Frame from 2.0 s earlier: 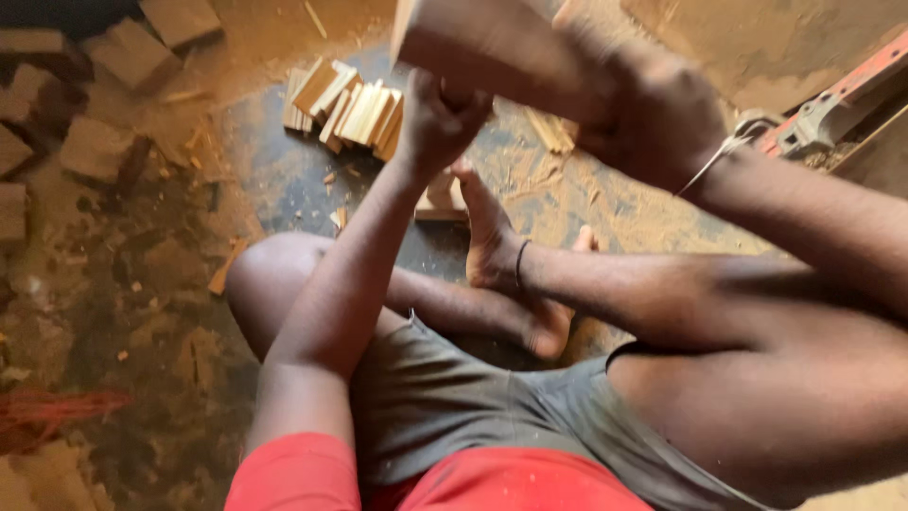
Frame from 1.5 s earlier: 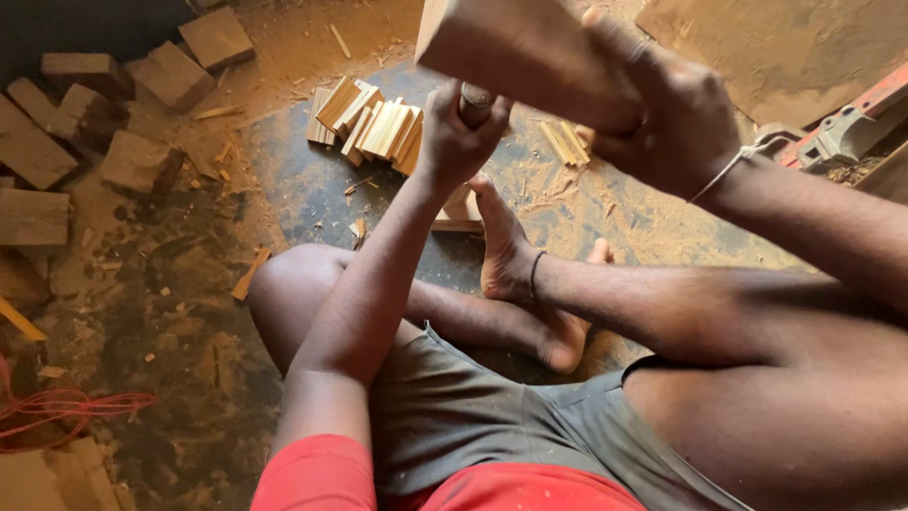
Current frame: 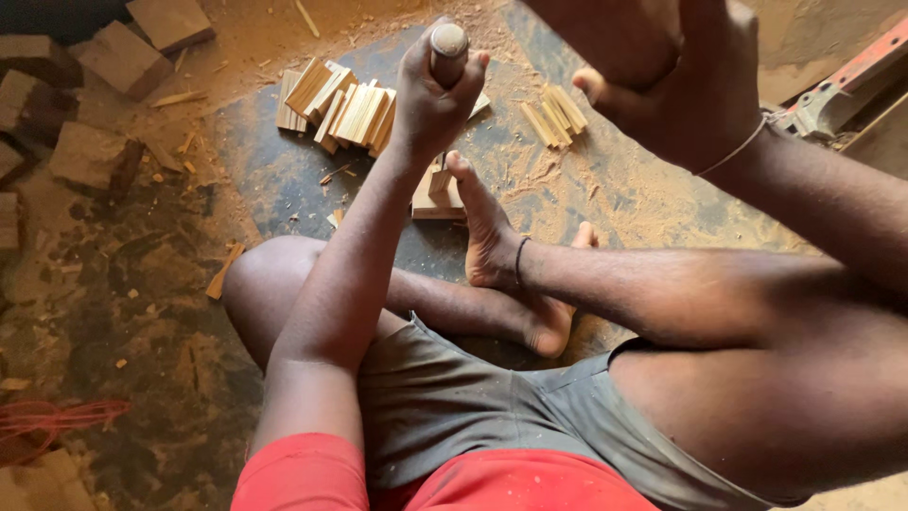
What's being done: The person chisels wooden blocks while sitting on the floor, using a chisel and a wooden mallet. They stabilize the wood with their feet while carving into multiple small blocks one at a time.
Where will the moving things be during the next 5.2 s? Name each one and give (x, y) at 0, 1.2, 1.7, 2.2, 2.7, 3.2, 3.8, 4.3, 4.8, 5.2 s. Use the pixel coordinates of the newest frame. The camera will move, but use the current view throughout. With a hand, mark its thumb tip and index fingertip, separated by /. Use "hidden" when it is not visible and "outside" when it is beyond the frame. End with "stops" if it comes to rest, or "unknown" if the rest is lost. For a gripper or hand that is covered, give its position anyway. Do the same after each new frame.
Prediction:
wooden-handled chisel: (447, 78) (446, 89) (450, 93) (451, 87) (454, 99) (454, 86) (435, 91) (438, 105) (417, 90) (423, 96)
tapered wooden mallet: (613, 31) (524, 42) (566, 38) (594, 45) (509, 51) (519, 41) (531, 38) (529, 35) (535, 47) (549, 68)
left hand: (485, 57)/(470, 59) (479, 73)/(475, 66) (488, 79)/(471, 83) (483, 64)/(469, 70) (493, 72)/(477, 91) (489, 67)/(478, 72) (479, 65)/(460, 72) (475, 89)/(454, 96) (459, 66)/(436, 83) (461, 69)/(442, 81)
right hand: (583, 90)/outside (569, 129)/(584, 2) (566, 102)/outside (575, 105)/outside (583, 107)/(592, 1) (573, 101)/outside (565, 119)/outside (562, 122)/outside (569, 129)/(592, 1) (577, 131)/(593, 35)

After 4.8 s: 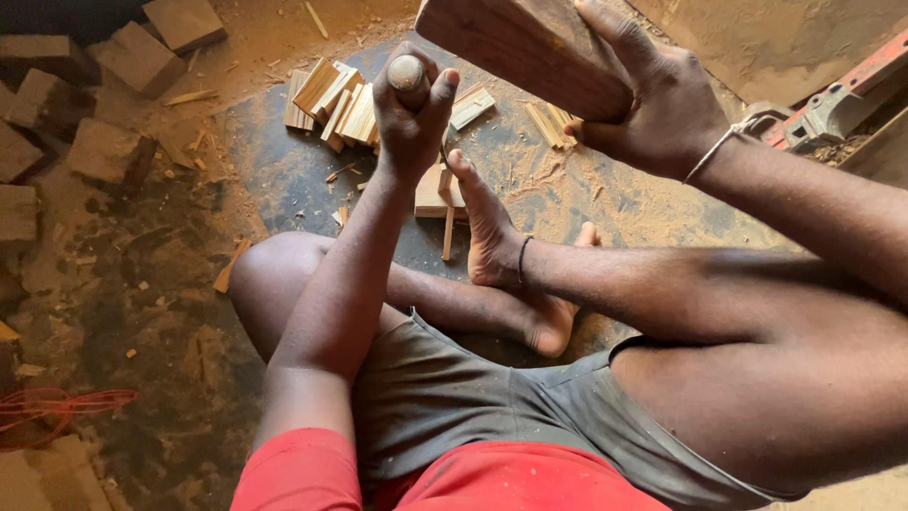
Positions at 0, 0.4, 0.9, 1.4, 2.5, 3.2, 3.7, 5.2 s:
wooden-handled chisel: (416, 98) (422, 103) (421, 96) (427, 91) (452, 95) (463, 107) (440, 112) (418, 375)
tapered wooden mallet: (529, 53) (544, 73) (542, 78) (575, 77) (573, 68) (526, 66) (543, 67) (619, 186)
left hand: (456, 73)/(435, 90) (458, 76)/(440, 88) (452, 64)/(436, 76) (467, 71)/(451, 86) (488, 83)/(471, 85) (497, 98)/(485, 94) (480, 88)/(465, 86) (382, 209)/(381, 199)
right hand: (566, 132)/(584, 6) (574, 134)/(587, 39) (573, 138)/(585, 38) (578, 130)/(601, 49) (588, 115)/(601, 65) (590, 108)/(584, 44) (587, 118)/(598, 35) (634, 186)/(627, 182)

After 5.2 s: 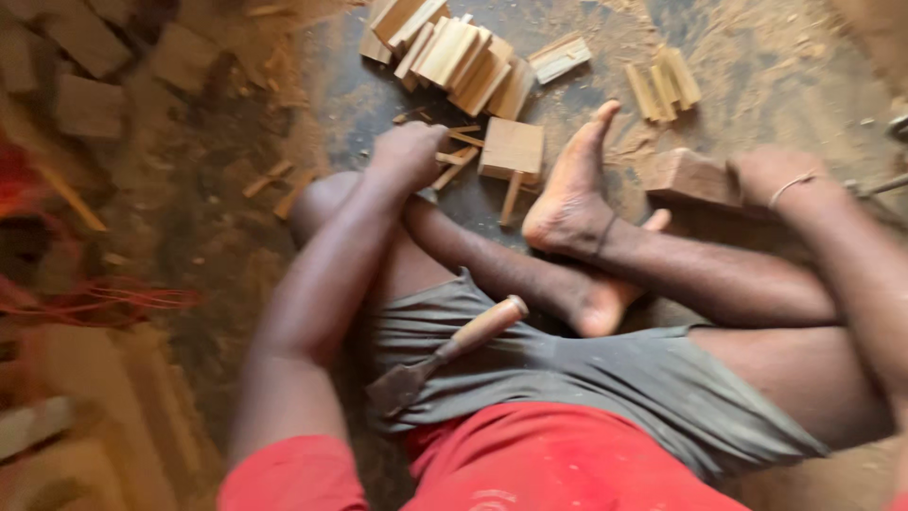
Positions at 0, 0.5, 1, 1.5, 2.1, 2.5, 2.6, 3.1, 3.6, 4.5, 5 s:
tapered wooden mallet: (717, 182) (746, 203) stops
thin wooden strip: (509, 199) (510, 209) (510, 219) (527, 171) (534, 166) (540, 161) (540, 161) (531, 171) (544, 163) (537, 170) (544, 140)
bunch of split wooden strips: (457, 156) (457, 156) (459, 147) (455, 166) (453, 179) (460, 179) (452, 164) (512, 155) (502, 139) (521, 156) (534, 158)
left hand: (440, 161)/(440, 150) (439, 165)/(439, 162) (459, 146)/(458, 146) (437, 157)/(439, 144) (444, 187)/(435, 172) (450, 195)/(439, 177) (450, 185)/(434, 174) (520, 142)/(528, 149) (514, 133)/(524, 139) (522, 164)/(516, 157) (552, 172)/(529, 151)
right hand: (736, 186)/(728, 178) (520, 220)/(504, 207) (513, 215)/(508, 209) (523, 176)/(515, 173) (541, 158)/(537, 152) (546, 148)/(536, 143) (549, 148)/(538, 145) (536, 126)/(524, 135) (554, 114)/(530, 126) (537, 129)/(526, 131) (544, 126)/(562, 110)

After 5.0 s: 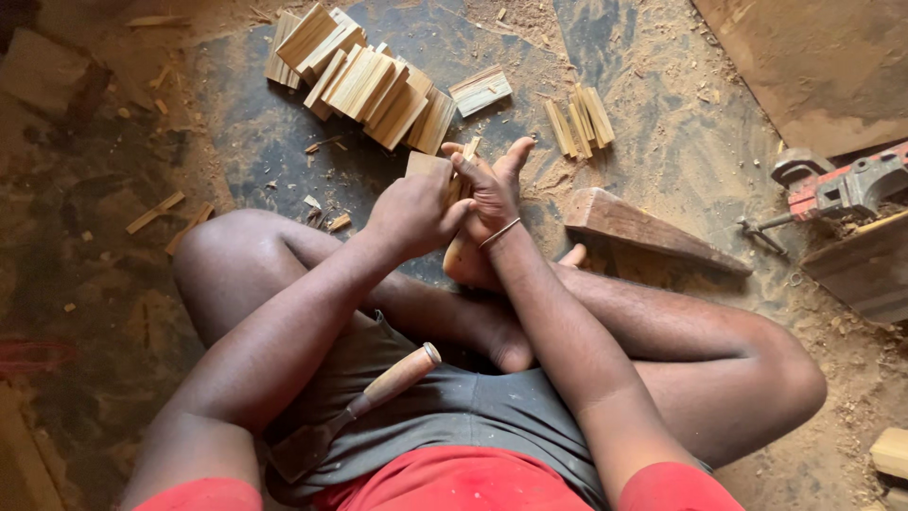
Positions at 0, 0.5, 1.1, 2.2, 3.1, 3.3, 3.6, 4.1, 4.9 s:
thin wooden strip: (465, 165) (567, 103) (549, 106) (564, 102) stops
bunch of split wooden strips: (455, 185) (560, 114) (560, 117) (581, 127) stops
flat rectangular wood block: hidden hidden hidden (364, 83) (384, 88) (405, 99) (416, 98) (428, 129) (425, 140)
left hand: (471, 202)/(448, 179) (458, 183)/(463, 157) (434, 170)/(443, 157) (382, 120)/(335, 71) (371, 113)/(384, 88) (383, 122)/(401, 103) (399, 128)/(406, 100) (394, 122)/(418, 126) (399, 154)/(403, 123)
right hand: (464, 153)/(482, 134) (551, 112)/(572, 91) (553, 115)/(582, 75) (430, 203)/(440, 148) (438, 212)/(437, 163) (436, 207)/(437, 161) (433, 192)/(438, 149) (433, 184)/(447, 148) (650, 209)/(661, 163)

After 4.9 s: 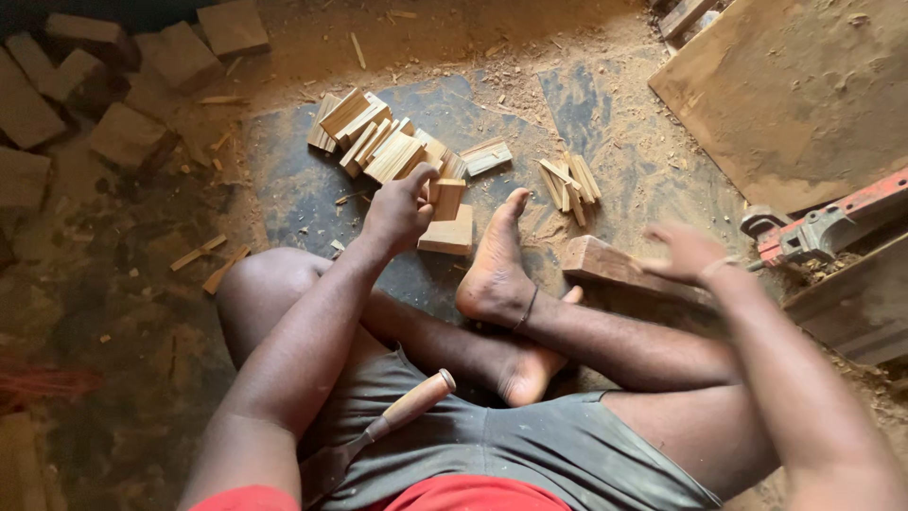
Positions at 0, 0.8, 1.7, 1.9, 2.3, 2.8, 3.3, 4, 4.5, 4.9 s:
wooden-handled chisel: (380, 429) (380, 429) (380, 429) (380, 429) (380, 429) (404, 305) (470, 137) (469, 138) (479, 143) (477, 141)
tapered wooden mallet: (638, 271) (669, 258) (688, 270) (684, 270) (693, 269) (681, 181) (619, 130) (621, 149) stops
flat rectangular wood block: (447, 199) (448, 216) (457, 218) stops
left hand: (429, 203)/(434, 178) (427, 206)/(437, 199) (433, 210)/(444, 209) (434, 210)/(442, 209) (442, 348)/(432, 321) (416, 327)/(421, 295) (505, 140)/(488, 131) (499, 136)/(489, 123) (517, 139)/(502, 132) (515, 137)/(501, 129)
right hand: (635, 270)/(641, 233) (701, 278)/(720, 254) (731, 306)/(744, 282) (734, 305)/(740, 279) (747, 293)/(760, 263) (720, 242)/(763, 222) (621, 217)/(645, 196) (610, 210)/(632, 193) (609, 215)/(637, 198) (612, 217)/(638, 201)

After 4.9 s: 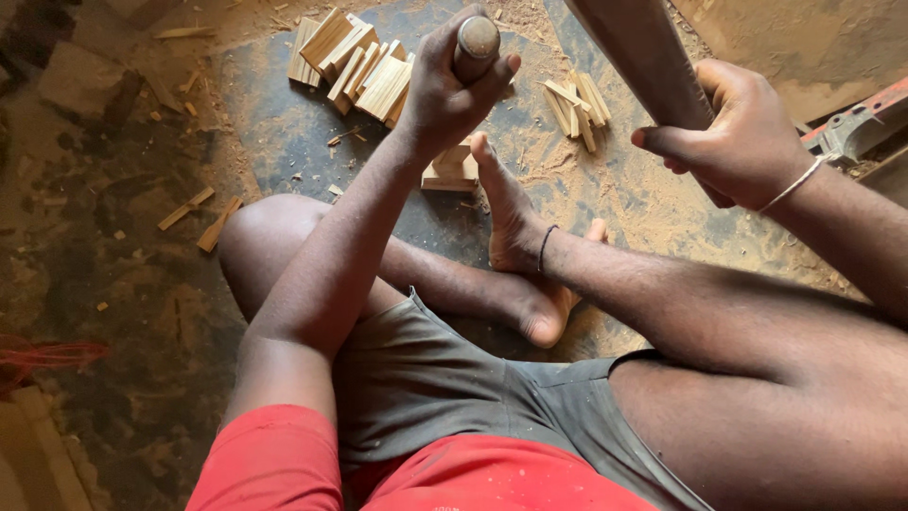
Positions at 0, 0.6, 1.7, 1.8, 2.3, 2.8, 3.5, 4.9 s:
tapered wooden mallet: (647, 64) (694, 59) (553, 32) (563, 30) (627, 26) (538, 17) (530, 28) (558, 33)
left hand: (515, 58)/(498, 50) (509, 57)/(486, 56) (498, 57)/(484, 65) (498, 56)/(484, 64) (498, 51)/(480, 31) (497, 65)/(484, 69) (496, 65)/(474, 65) (505, 55)/(482, 54)
right hand: (638, 144)/(668, 120) (646, 131)/(676, 94) (642, 108)/(678, 66) (648, 101)/(676, 61) (683, 69)/(699, 34) (690, 80)/(698, 52) (665, 102)/(684, 75) (678, 103)/(695, 69)

